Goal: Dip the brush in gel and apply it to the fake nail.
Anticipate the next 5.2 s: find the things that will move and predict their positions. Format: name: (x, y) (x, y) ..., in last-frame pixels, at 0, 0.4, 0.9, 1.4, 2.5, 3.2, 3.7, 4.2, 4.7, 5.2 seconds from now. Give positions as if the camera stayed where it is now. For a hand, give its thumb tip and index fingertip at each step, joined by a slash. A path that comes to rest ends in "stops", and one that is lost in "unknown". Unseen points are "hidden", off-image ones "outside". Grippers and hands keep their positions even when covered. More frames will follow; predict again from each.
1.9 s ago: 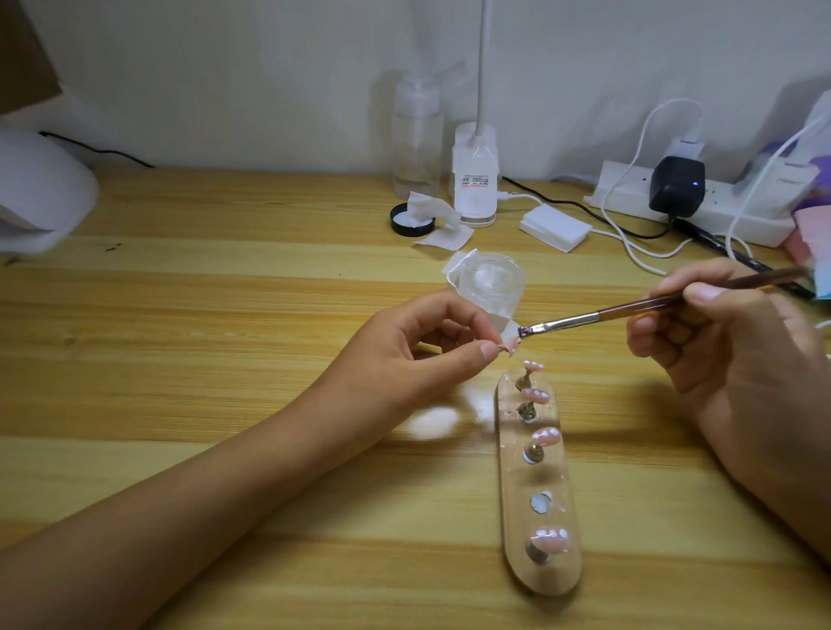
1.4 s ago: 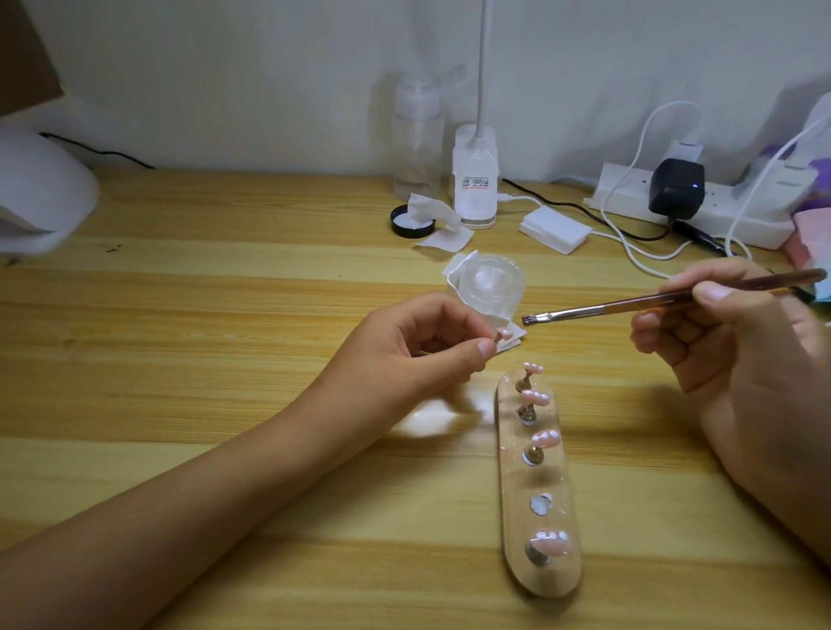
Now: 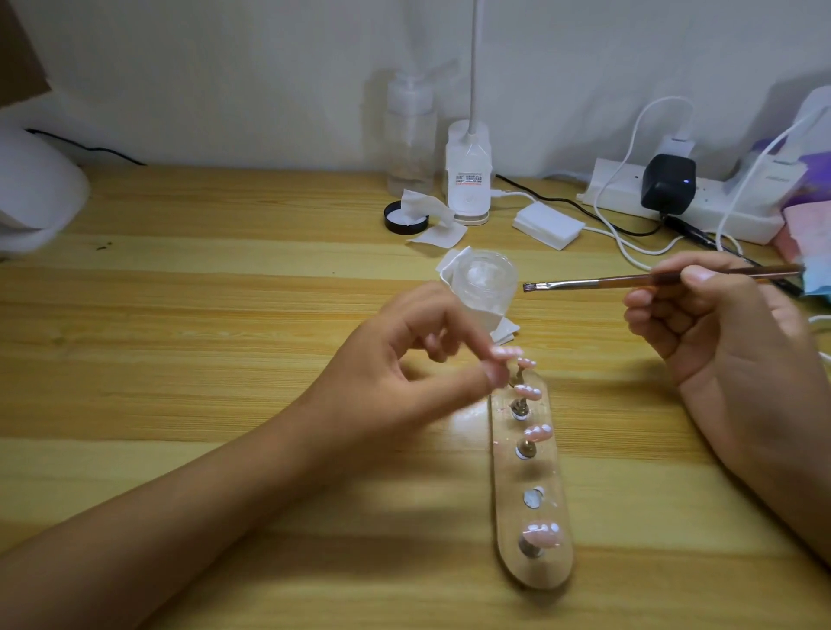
brown-handled nail brush: (662, 278) (659, 282) (661, 280) (681, 270) (562, 233) (671, 239) (688, 285) (672, 303) (661, 332) (662, 318)
pink dotted fake nail on metal peg: (505, 356) (558, 498) (534, 484) stops
large pink dotted fake nail on metal peg: (539, 535) (539, 535) (539, 535) (558, 568) (426, 246) (411, 247) (490, 317) (497, 327) stops
left hand: (515, 381)/(498, 373) (538, 483)/(518, 475) (522, 499)/(505, 492) (549, 541)/(558, 537) (446, 259)/(451, 271) (435, 265)/(437, 277) (488, 340)/(506, 324) (490, 346)/(509, 342) (486, 339)/(499, 337) (492, 346)/(492, 343)
right hand: (679, 272)/(660, 273) (678, 278)/(656, 272) (678, 274)/(655, 271) (694, 258)/(669, 240) (553, 235)/(522, 241) (664, 235)/(615, 238) (700, 276)/(679, 273) (698, 302)/(659, 295) (690, 308)/(643, 320) (700, 296)/(651, 295)

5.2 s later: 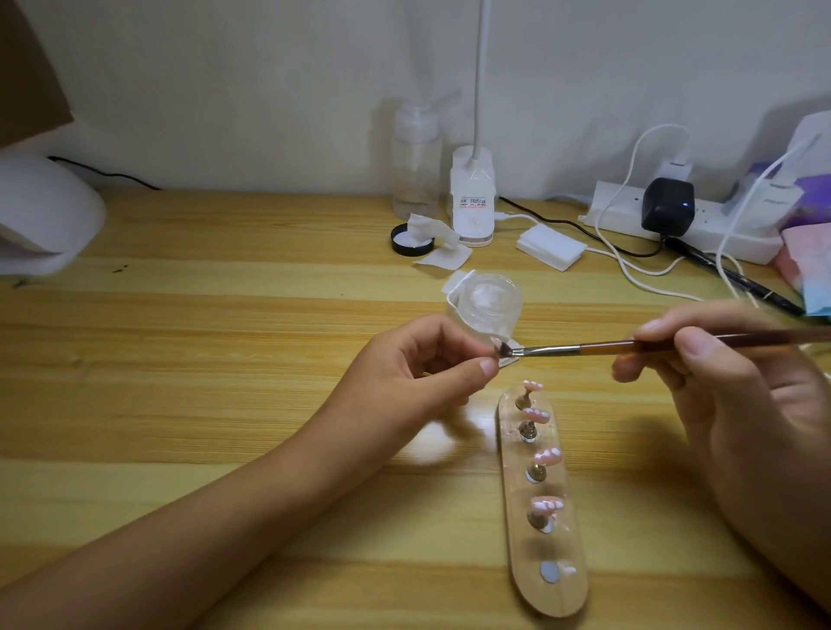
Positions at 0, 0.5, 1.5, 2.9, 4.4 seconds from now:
brown-handled nail brush: (665, 344) (671, 329) (672, 322) (679, 332) (661, 332)
right hand: (701, 324)/(654, 322) (702, 318)/(678, 320) (686, 316)/(662, 325) (712, 310)/(676, 311) (695, 306)/(640, 320)

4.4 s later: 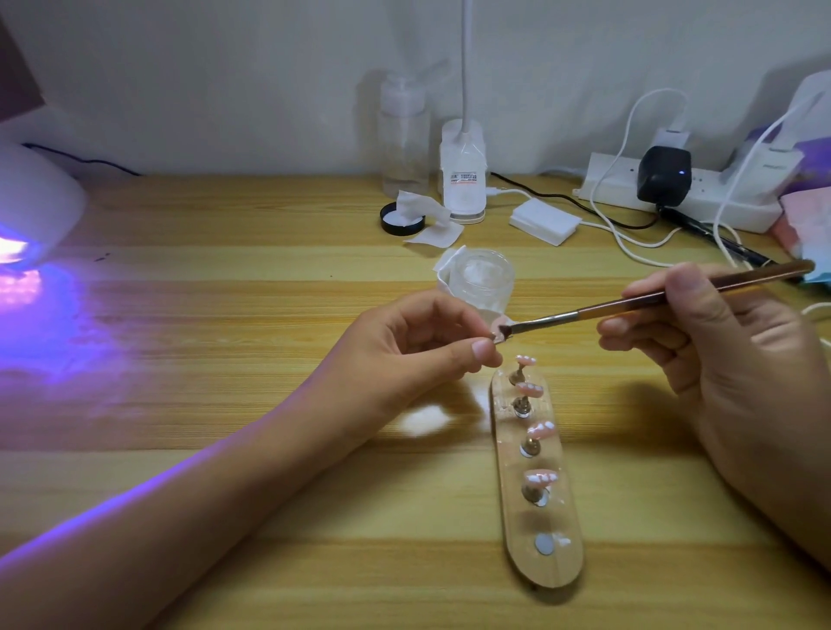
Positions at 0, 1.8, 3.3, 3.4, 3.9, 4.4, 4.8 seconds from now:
brown-handled nail brush: (656, 299) (674, 279) hidden hidden (642, 172) (562, 270) (636, 199)
large pink dotted fake nail on metal peg: (500, 330) (570, 548) hidden hidden hidden hidden hidden
small pink dotted fake nail on metal peg: (523, 364) (523, 364) (448, 262) (443, 257) (445, 260) (443, 266) (437, 261)
left hand: (496, 353)/(498, 341) (513, 547)/(500, 530) (458, 278)/(457, 274) (451, 270)/(453, 269) (454, 286)/(454, 288) (454, 288)/(465, 287) (448, 282)/(454, 285)
right hand: (691, 269)/(634, 288) (704, 255)/(653, 269) unknown

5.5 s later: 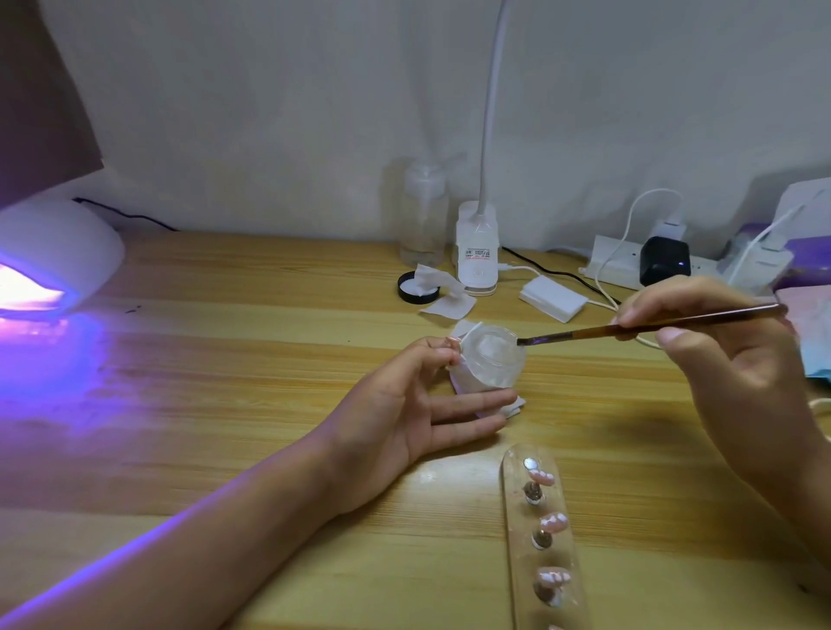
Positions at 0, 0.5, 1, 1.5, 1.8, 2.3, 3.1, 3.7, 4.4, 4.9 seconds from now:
brown-handled nail brush: (652, 326) (702, 302) (639, 382) (631, 384) (643, 385) (641, 387) (649, 377) (639, 382) (651, 367) (651, 366)
small pink dotted fake nail on metal peg: (456, 347) (490, 383) (511, 406) (507, 416) (510, 416) (509, 421) (512, 417) (510, 418) (507, 411) (537, 443)
left hand: (464, 362)/(468, 366) (485, 402)/(491, 398) (503, 423)/(500, 414) (502, 427)/(505, 419) (506, 428)/(510, 422) (503, 432)/(509, 424) (504, 431)/(511, 424) (511, 433)/(515, 420) (514, 439)/(521, 422) (533, 457)/(549, 453)
right hand: (655, 331)/(620, 319) (740, 288)/(714, 291) (668, 366)/(653, 373) (658, 366)/(641, 372) (669, 362)/(649, 370) (679, 373)/(650, 373) (681, 353)/(658, 365) (664, 365)/(647, 371) (679, 354)/(660, 359) (682, 352)/(662, 355)

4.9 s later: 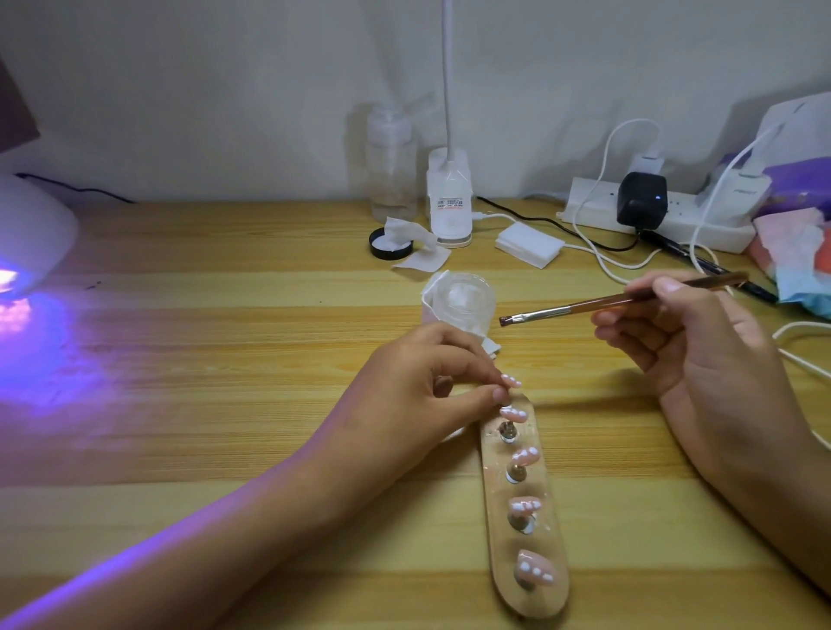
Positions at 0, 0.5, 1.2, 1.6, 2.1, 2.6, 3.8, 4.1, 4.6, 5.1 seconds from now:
brown-handled nail brush: (623, 299) (637, 288) (534, 189) (494, 238) (656, 245) (633, 293) (637, 298) (629, 297) (615, 306) (631, 306)
pink dotted fake nail on metal peg: (513, 417) (511, 408) (382, 281) (396, 279) (404, 284) (456, 333) (475, 348) (481, 355) (485, 366) (483, 352)
left hand: (507, 398)/(521, 392) (518, 421)/(510, 415) (403, 291)/(403, 282) (421, 287)/(418, 288) (428, 294)/(416, 298) (462, 355)/(470, 344) (472, 360)/(475, 353) (478, 367)/(482, 362) (484, 377)/(485, 372) (486, 371)/(481, 356)
right hand: (654, 282)/(633, 285) (671, 279)/(627, 276) (515, 196)/(508, 198) (478, 247)/(472, 256) (653, 244)/(621, 240) (654, 289)/(628, 280) (650, 291)/(625, 280) (654, 267)/(629, 283) (645, 285)/(614, 291) (652, 299)/(630, 293)

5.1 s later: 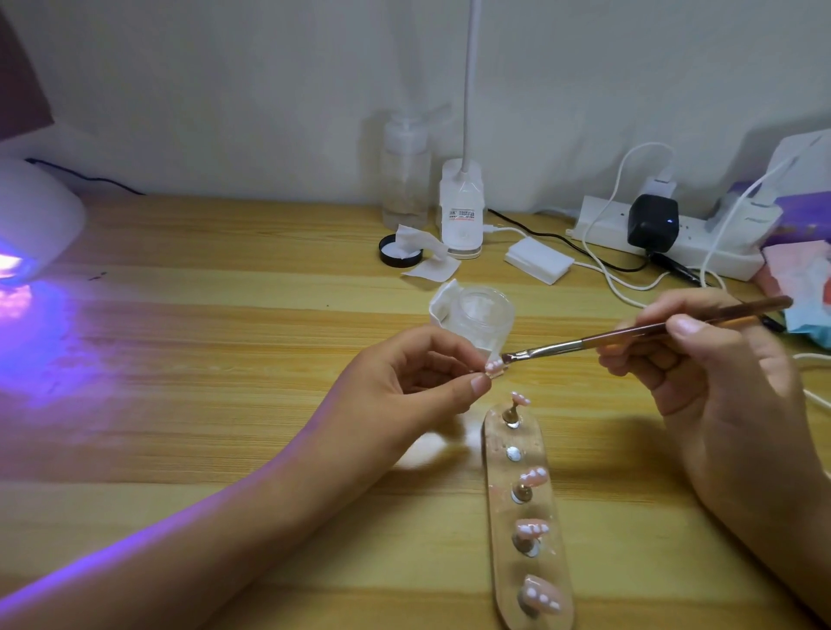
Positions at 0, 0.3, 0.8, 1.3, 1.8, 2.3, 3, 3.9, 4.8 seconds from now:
brown-handled nail brush: (647, 330) (639, 330) (653, 334) (652, 336) (651, 337) (642, 327) (658, 317) (648, 323) (669, 298)
pink dotted fake nail on metal peg: (495, 368) (498, 364) (499, 364) (500, 370) (501, 374) (493, 365) (510, 420) (524, 440) (524, 440)
pink dotted fake nail on metal peg: (531, 479) (531, 479) (531, 479) (531, 479) (531, 479) (531, 479) (531, 479) (533, 478) (410, 284)
left hand: (497, 388)/(493, 372) (493, 385)/(501, 376) (488, 376)/(503, 375) (491, 387)/(495, 390) (494, 388)/(493, 392) (488, 378)/(503, 373) (525, 440)/(521, 425) (528, 500)/(538, 491) (421, 299)/(437, 293)
right hand: (667, 324)/(647, 318) (657, 319)/(642, 320) (673, 320)/(655, 325) (671, 321)/(645, 325) (670, 323)/(642, 329) (660, 311)/(633, 317) (679, 296)/(661, 312) (676, 311)/(648, 315) (671, 287)/(633, 281)

